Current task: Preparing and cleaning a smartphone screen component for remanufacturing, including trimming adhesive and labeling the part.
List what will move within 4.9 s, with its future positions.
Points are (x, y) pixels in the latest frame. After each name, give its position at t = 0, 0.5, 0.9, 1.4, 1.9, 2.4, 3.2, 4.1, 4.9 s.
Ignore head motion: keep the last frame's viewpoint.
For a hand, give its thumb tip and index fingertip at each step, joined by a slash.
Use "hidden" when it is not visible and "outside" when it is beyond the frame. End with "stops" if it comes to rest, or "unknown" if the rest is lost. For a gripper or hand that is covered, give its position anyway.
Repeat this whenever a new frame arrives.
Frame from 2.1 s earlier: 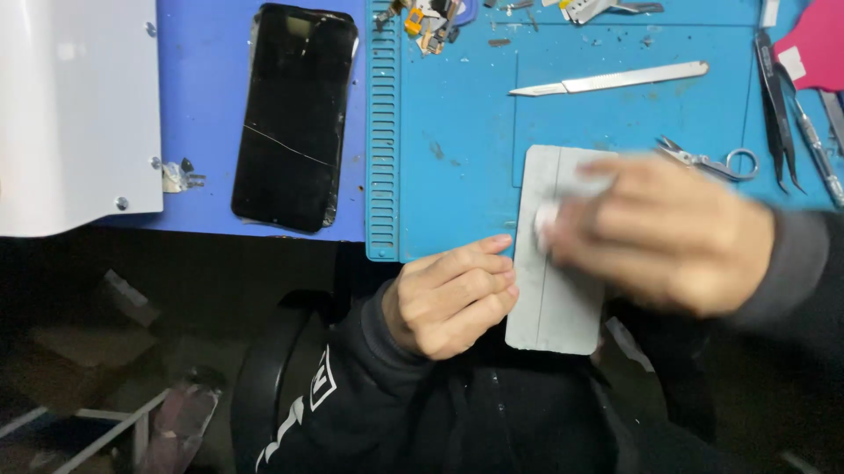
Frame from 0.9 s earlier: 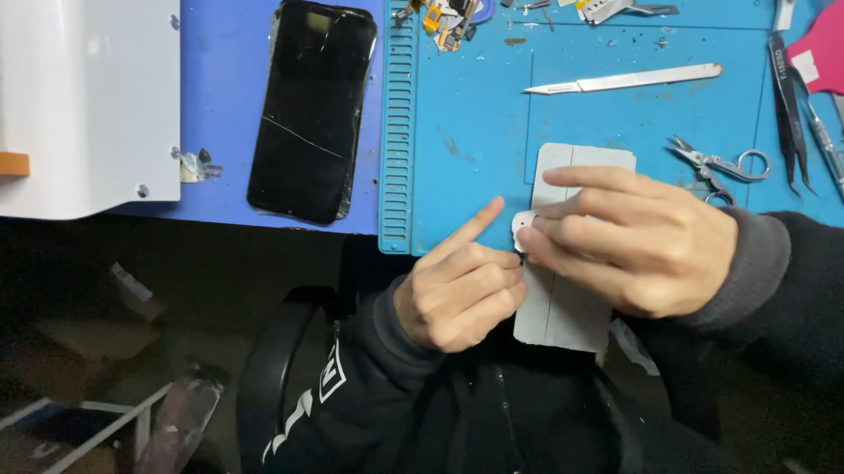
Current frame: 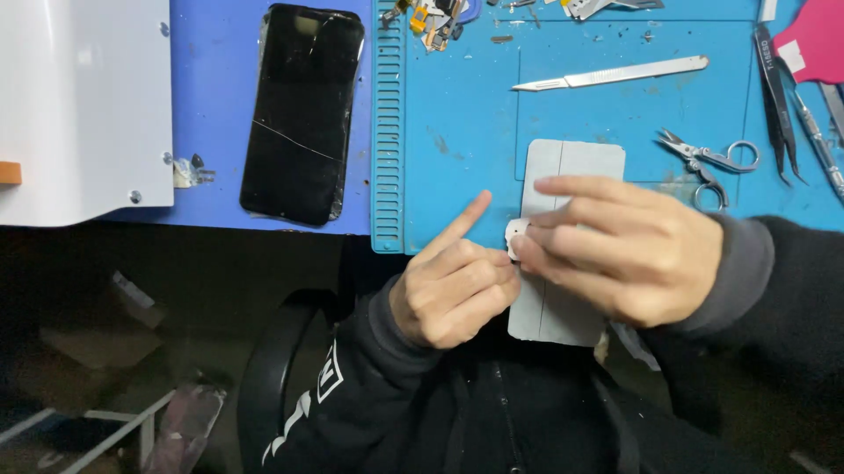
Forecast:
light grey phone-shaped sheet: (566, 242) (561, 242) (565, 237) (562, 245) (566, 239) (562, 240) (592, 267) (538, 192) (518, 167)
small white cutout with holes: (520, 240) (522, 278) (568, 208) (568, 234) (565, 295) (601, 243) (670, 210) (675, 156) (651, 145)
left hand: (511, 280)/(507, 281) (512, 284)/(506, 284) (510, 284)/(507, 279) (512, 281)/(504, 283) (515, 280)/(506, 278) (515, 277)/(503, 283) (531, 304)/(524, 306) (557, 263)/(578, 224) (465, 212)/(490, 164)
right hand: (556, 226)/(525, 205) (563, 258)/(534, 235) (596, 254)/(561, 231) (606, 259)/(576, 235) (611, 284)/(587, 253) (624, 298)/(597, 265) (726, 219)/(726, 192) (733, 195)/(727, 142) outside

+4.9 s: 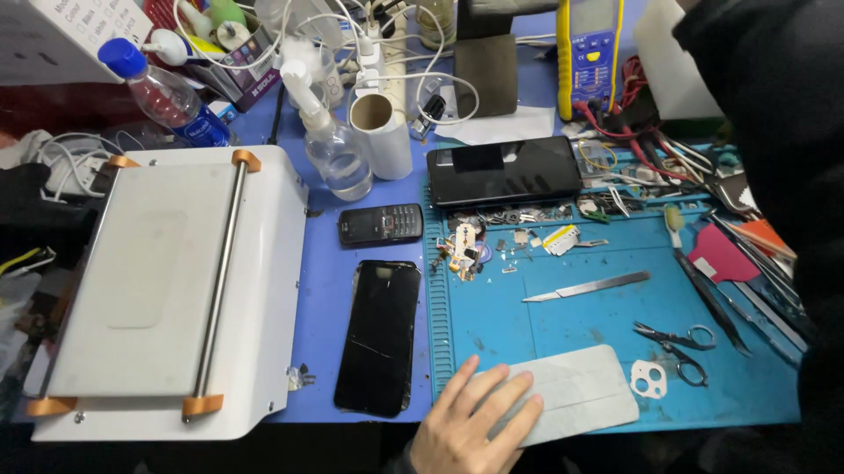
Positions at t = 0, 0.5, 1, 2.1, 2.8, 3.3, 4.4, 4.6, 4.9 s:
light grey phone-shaped sheet: (554, 399) (550, 392) (548, 389) (600, 466) (591, 434) (591, 441) (587, 431) stops
small white cutout with holes: (648, 379) (648, 379) (648, 379) (657, 375) (653, 386) (628, 422) (606, 445) (613, 462) (599, 383)
left hand: (521, 438)/(533, 400) (529, 418)/(534, 398) (512, 407)/(529, 374) outside outside (579, 472)/(598, 458) (576, 455)/(583, 454) (577, 457)/(586, 452) (580, 463)/(587, 454)

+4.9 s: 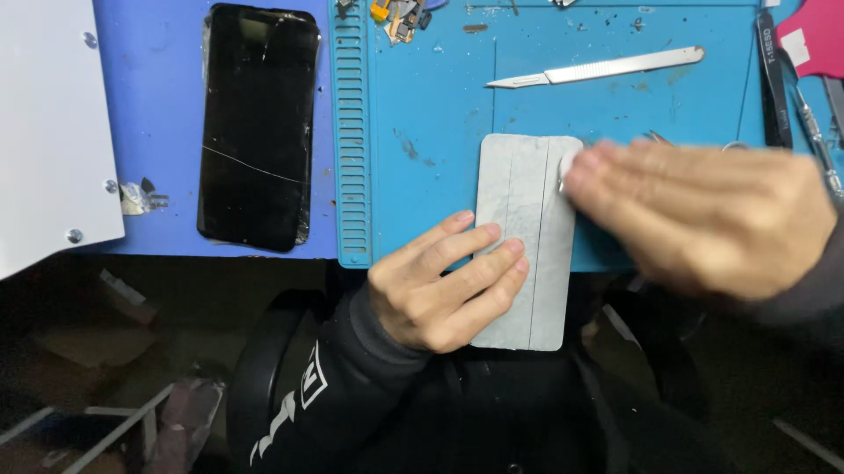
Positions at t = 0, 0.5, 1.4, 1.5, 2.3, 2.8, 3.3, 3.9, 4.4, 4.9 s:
light grey phone-shaped sheet: (524, 241) (531, 245) (532, 243) (534, 239) (536, 229) (540, 230) (539, 231) (541, 227) stops
small white cutout with holes: (568, 172) (542, 236) (531, 196) (522, 215) (539, 148) (509, 189) (495, 212) (496, 143) (494, 129) (506, 136)
left hand: (507, 271)/(520, 263) (507, 265)/(503, 275) (496, 266)/(484, 286) (498, 266)/(484, 283) (489, 289)/(487, 291) (485, 284)/(477, 303) (482, 283)/(470, 308) (481, 291)/(473, 310) (480, 297)/(474, 311) (481, 302)/(474, 314)
right hand: (618, 227)/(577, 189) (619, 225)/(578, 190) (592, 204)/(558, 172) (587, 241)/(547, 206) (590, 208)/(544, 176) (573, 199)/(534, 165) (562, 207)/(521, 166) (546, 222)/(503, 184) (538, 211)/(493, 179) (559, 212)/(513, 174)

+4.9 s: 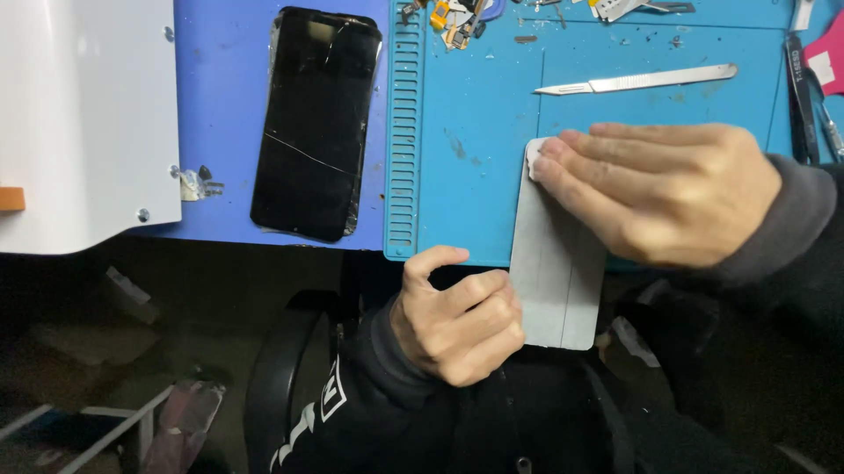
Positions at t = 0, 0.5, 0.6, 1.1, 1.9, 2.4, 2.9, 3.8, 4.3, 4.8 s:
light grey phone-shaped sheet: (562, 244) (563, 246) (563, 244) (562, 242) (565, 239) (565, 248) (606, 235) (571, 226) (567, 244) (596, 277)
small white cutout with holes: (535, 159) (554, 191) (532, 259) (590, 224) (590, 276) (688, 204) (712, 213) (681, 219) (702, 227) (720, 205)
left hand: (502, 316)/(496, 327) (503, 298)/(498, 324) (502, 294)/(498, 321) (509, 296)/(507, 310) (511, 292)/(512, 299) (514, 299)/(520, 314) (610, 300)/(645, 301) (512, 276)/(534, 155) (475, 268)/(506, 208) (528, 383)/(565, 359)
right hand: (580, 232)/(538, 196) (592, 230)/(564, 198) (599, 262)/(559, 225) (630, 291)/(596, 250) (637, 317)/(610, 281) (711, 255)/(705, 201) (717, 237)/(741, 187) (707, 226)/(706, 199) (714, 245)/(716, 215) (738, 223)/(757, 193)

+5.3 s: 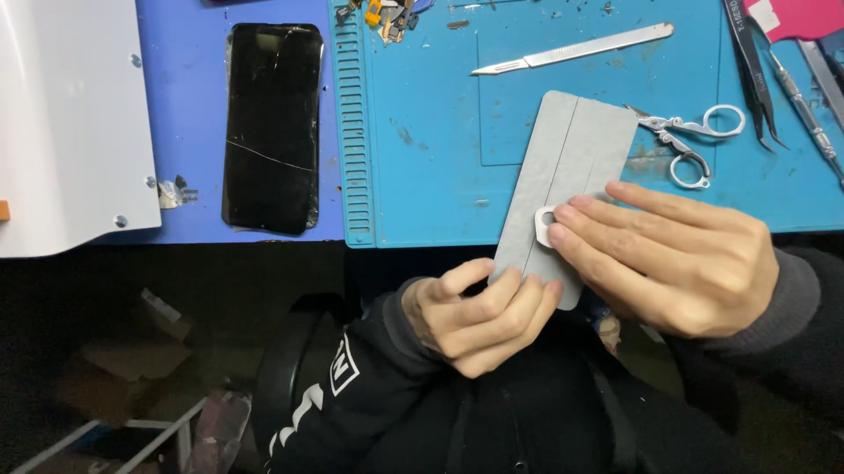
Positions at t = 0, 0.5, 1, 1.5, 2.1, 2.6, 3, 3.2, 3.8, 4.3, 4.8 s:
small white cutout with holes: (549, 226) (536, 245) (537, 205) (546, 146) (510, 220) (504, 235) (542, 127) (518, 199) (555, 183) (575, 169) (580, 197)
left hand: (522, 299)/(550, 286) (523, 288)/(546, 289) (523, 286)/(542, 287) (524, 283)/(541, 290) (522, 290)/(539, 300) (524, 288)/(532, 292) (527, 286)/(544, 290) (522, 284)/(532, 296) (526, 294)/(552, 295) (520, 281)/(543, 281) (523, 280)/(547, 281)
right hand: (579, 255)/(556, 221) (592, 236)/(560, 208) (589, 219)/(558, 183) (557, 242)/(525, 206) (574, 208)/(539, 173) (579, 233)/(538, 188) (589, 225)/(542, 175) (578, 248)/(537, 202) (619, 222)/(583, 161) (639, 197)/(603, 153) (637, 209)/(610, 160)

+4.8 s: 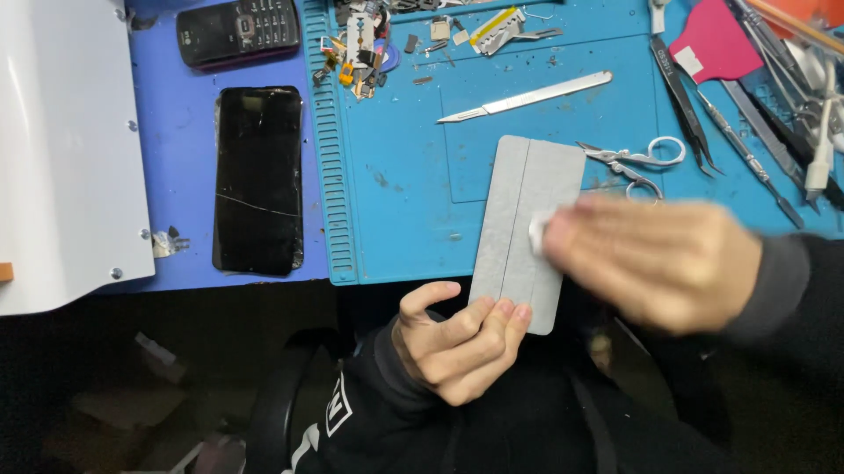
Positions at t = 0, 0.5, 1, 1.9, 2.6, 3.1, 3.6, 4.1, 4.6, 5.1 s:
light grey phone-shaped sheet: (526, 233) (527, 232) (528, 232) (530, 258) (526, 248) (523, 250) (477, 285) (591, 291) (526, 311) (504, 285)
small white cutout with holes: (541, 233) (528, 268) (505, 259) (485, 254) (487, 235) (549, 125) (627, 229) (595, 241) (563, 253) (530, 265)
left hand: (499, 312)/(520, 312) (497, 312)/(516, 314) (497, 309)/(515, 322) (503, 334)/(520, 337) (496, 325)/(517, 330) (502, 340)/(520, 327) (395, 362)/(366, 370) (484, 304)/(428, 269) (511, 364)/(543, 351) (500, 350)/(517, 334)
right hand: (591, 241)/(562, 200) (591, 255)/(561, 215) (562, 246)/(527, 221) (550, 257)/(509, 209) (551, 240)/(512, 202) (592, 156)/(568, 120) (678, 197)/(688, 87) (666, 266)/(622, 235) (636, 336)/(606, 283) (578, 290)/(538, 261)

